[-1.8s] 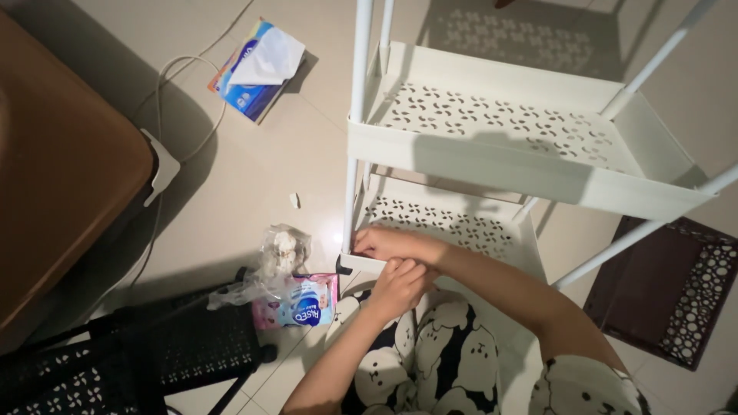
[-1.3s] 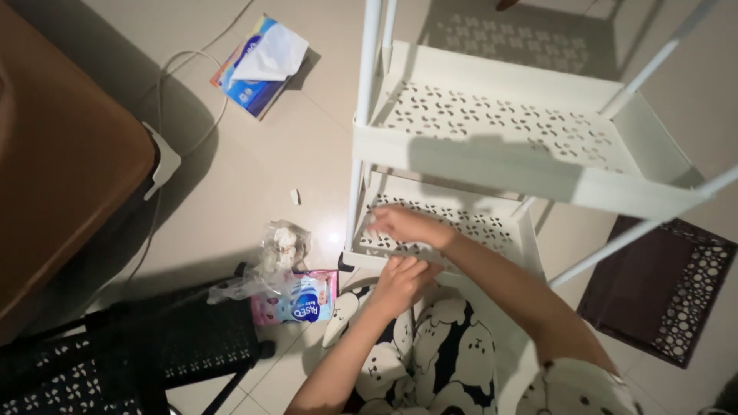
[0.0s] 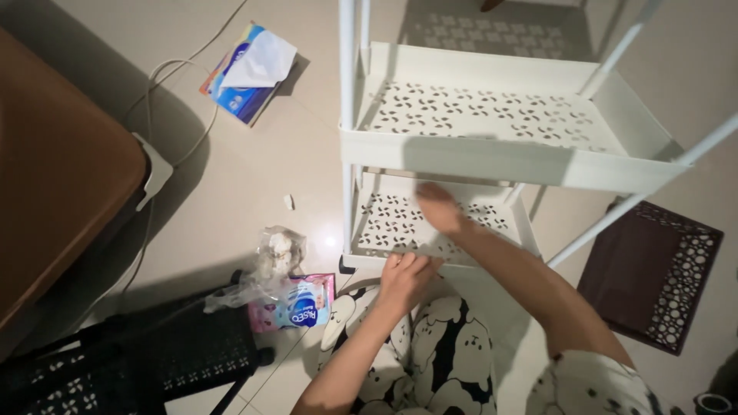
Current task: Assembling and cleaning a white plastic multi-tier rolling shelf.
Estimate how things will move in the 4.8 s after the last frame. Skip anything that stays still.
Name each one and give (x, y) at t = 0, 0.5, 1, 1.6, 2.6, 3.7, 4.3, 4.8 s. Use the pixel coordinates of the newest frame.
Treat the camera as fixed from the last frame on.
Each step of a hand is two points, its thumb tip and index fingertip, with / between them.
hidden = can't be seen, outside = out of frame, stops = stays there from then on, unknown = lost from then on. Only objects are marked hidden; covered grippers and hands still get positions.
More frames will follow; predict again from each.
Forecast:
white multi-tier rolling shelf: (487, 133) (489, 128) (490, 135) (492, 142) (492, 165) (475, 159) (483, 178) (483, 158)
crumpled white wet wipe: hidden (404, 198) (482, 215) (444, 215) hidden hidden (483, 251) (475, 257)
left hand: (430, 276)/(441, 259) (436, 275)/(442, 260) (451, 289)/(418, 246) (448, 290)/(425, 246) (442, 276)/(432, 267) (447, 274)/(433, 264) (435, 278)/(425, 264) (431, 279)/(421, 264)
right hand: (427, 201)/(421, 196) (410, 191)/(410, 196) (471, 206)/(470, 204) (457, 209)/(447, 206) (474, 220)/(474, 214) (490, 200)/(499, 195) (477, 253)/(475, 250) (476, 261)/(458, 254)

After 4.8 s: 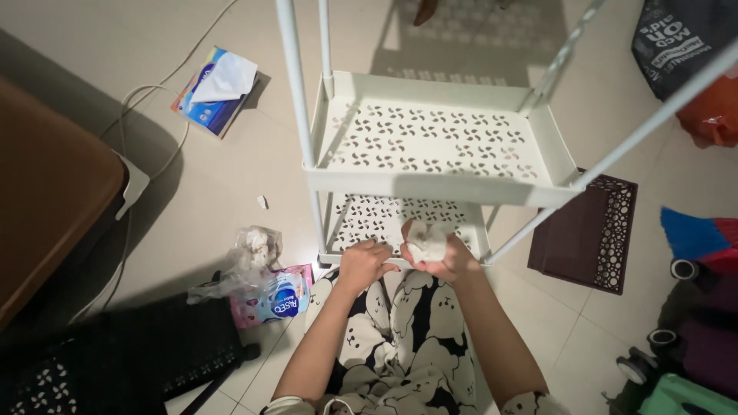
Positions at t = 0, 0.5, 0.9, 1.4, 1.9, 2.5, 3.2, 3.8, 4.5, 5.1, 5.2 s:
white multi-tier rolling shelf: (429, 152) (423, 135) (427, 134) (436, 143) (448, 154) (450, 168) (452, 153) (446, 143) (459, 151) (459, 147) (455, 145)
crumpled white wet wipe: (427, 241) (410, 229) (407, 214) (404, 232) (334, 240) (340, 253) (345, 203) (339, 216) (345, 229) (351, 240) (352, 239)
left hand: (397, 271)/(387, 258) (397, 269)/(387, 257) (397, 263)/(387, 248) (329, 242)/(323, 230) (329, 238)/(326, 231) (326, 240)/(328, 238) (330, 235)/(323, 223) (329, 229)/(321, 218) (339, 230)/(333, 218) (333, 228)/(329, 217) (333, 228)/(329, 216)
right hand: (427, 245)/(413, 241) (400, 244)/(397, 234) (407, 219)/(410, 208) (415, 235)/(404, 237) (344, 241)/(339, 244) (358, 257)/(350, 258) (341, 204)/(339, 202) (338, 216)/(332, 217) (357, 215)/(349, 215) (357, 245)/(353, 246) (346, 243)/(343, 244)

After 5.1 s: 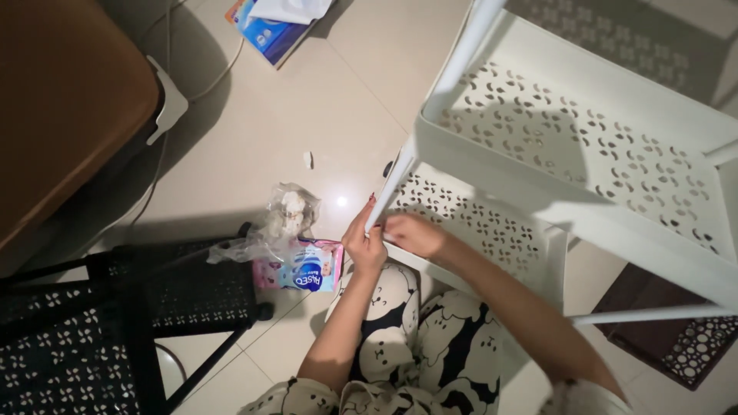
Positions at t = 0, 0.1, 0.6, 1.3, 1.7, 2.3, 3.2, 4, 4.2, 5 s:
white multi-tier rolling shelf: (571, 161) (565, 158) (567, 149) (566, 154) (564, 157) (558, 159) (544, 180) (566, 180) (558, 161) (556, 154)
crumpled white wet wipe: (387, 234) (389, 233) (396, 225) hidden hidden hidden (369, 227) (454, 207) (477, 202) (492, 244)
left hand: (375, 220)/(372, 205) (375, 220)/(373, 204) (377, 219)/(372, 203) (378, 224)/(377, 212) (379, 223)/(378, 219) (376, 227)/(375, 215) (364, 238)/(369, 208) (459, 268)/(433, 250) (455, 287)/(426, 257) (466, 299)/(445, 280)
right hand: (394, 242)/(389, 242) (381, 236)/(378, 236) (401, 229)/(405, 226) (399, 164)/(401, 162) (409, 167)/(411, 163) (400, 178)/(397, 175) (374, 226)/(371, 224) (458, 196)/(457, 188) (484, 198)/(485, 192) (493, 244)/(491, 247)

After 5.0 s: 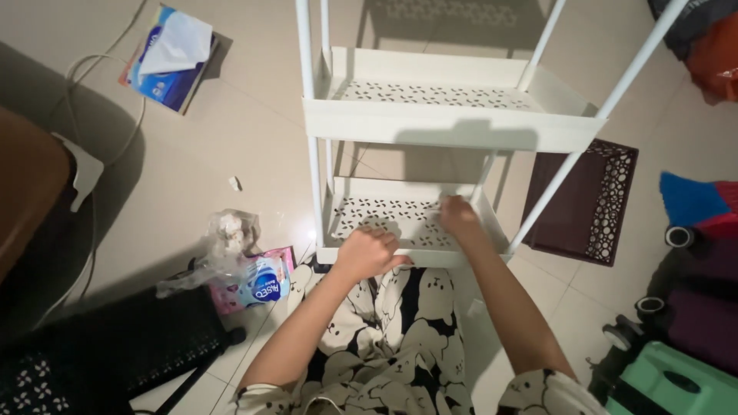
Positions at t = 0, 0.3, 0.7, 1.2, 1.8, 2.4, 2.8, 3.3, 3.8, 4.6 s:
white multi-tier rolling shelf: (444, 113) (442, 119) (448, 130) (443, 127) (451, 129) (437, 133) (424, 129) (418, 135) (407, 151) (434, 141)
crumpled white wet wipe: (438, 212) (360, 217) (381, 209) hidden hidden (521, 224) (495, 239) (498, 247) (482, 250) (351, 260)
left hand: (408, 262)/(387, 251) (408, 264)/(387, 254) (410, 272)/(392, 264) (409, 277)/(395, 264) (412, 276)/(391, 262) (396, 274)/(385, 265) (325, 244)/(321, 254) (308, 259)/(309, 262) (379, 289)/(377, 274) (382, 287)/(386, 277)
right hand: (439, 212)/(439, 215) (362, 217)/(363, 217) (394, 213)/(392, 213) (384, 208)/(377, 209) (400, 253)/(399, 247) (515, 236)/(514, 233) (501, 244)/(504, 244) (501, 259)/(504, 258) (486, 260)/(487, 264) (358, 260)/(358, 262)

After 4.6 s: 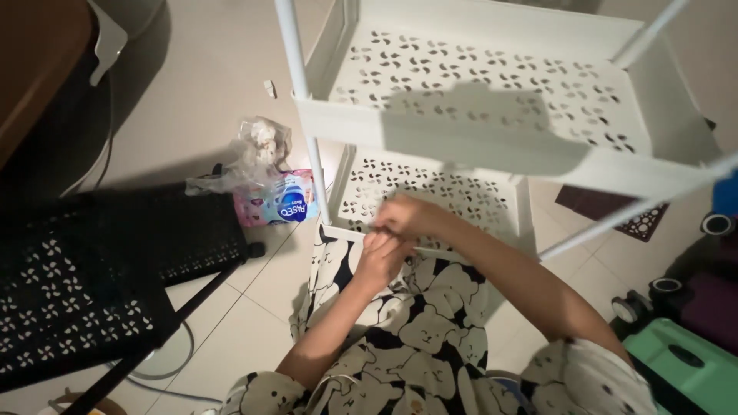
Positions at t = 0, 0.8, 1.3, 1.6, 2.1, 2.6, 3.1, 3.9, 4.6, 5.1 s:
white multi-tier rolling shelf: (482, 110) (490, 139) (483, 116) (481, 118) (483, 126) (470, 102) (457, 90) (450, 99) (458, 97) (466, 94)
crumpled white wet wipe: (376, 225) hidden hidden hidden (429, 232) (386, 204) (405, 224) hidden hidden hidden
right hand: (383, 225)/(383, 228) (440, 242)/(433, 242) (456, 243)/(451, 244) (475, 246)/(482, 250) (442, 231)/(444, 226) (406, 205)/(397, 201) (406, 229)/(401, 227) (414, 194)/(413, 192) (495, 252)/(499, 245) (472, 223)/(475, 224)

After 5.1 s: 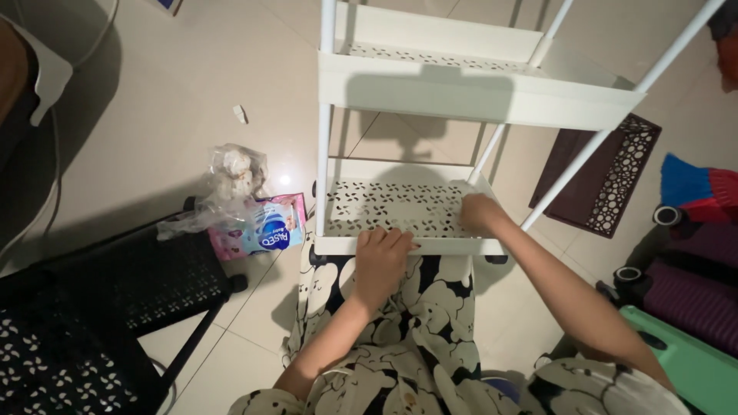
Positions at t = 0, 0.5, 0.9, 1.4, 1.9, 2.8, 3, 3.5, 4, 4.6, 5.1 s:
white multi-tier rolling shelf: (461, 81) (468, 89) (428, 88) (477, 69) (468, 148) (438, 192) (440, 193) (422, 212) (427, 214) (420, 216) (427, 210)
crumpled white wet wipe: hidden (407, 215) (543, 215) (563, 237) (633, 279) (495, 304) (377, 323) (445, 338) (482, 345) (562, 325) (480, 291)
left hand: (414, 243)/(409, 240) (365, 252)/(347, 232) (333, 239)/(324, 239) (340, 265)/(331, 267) (319, 263)/(331, 264) (377, 358)/(363, 310) (348, 338)/(362, 305) (343, 346)/(351, 305) (345, 345)/(351, 305) (346, 356)/(349, 309) (344, 350)/(339, 286)
right hand: (469, 213)/(473, 213) (415, 217)/(411, 212) (543, 217)/(543, 212) (576, 244)/(582, 238) (657, 285)/(657, 275) (488, 318)/(480, 306) (386, 352)/(378, 337) (432, 357)/(424, 348) (464, 359)/(451, 348) (526, 349)/(528, 322) (465, 319)/(462, 292)

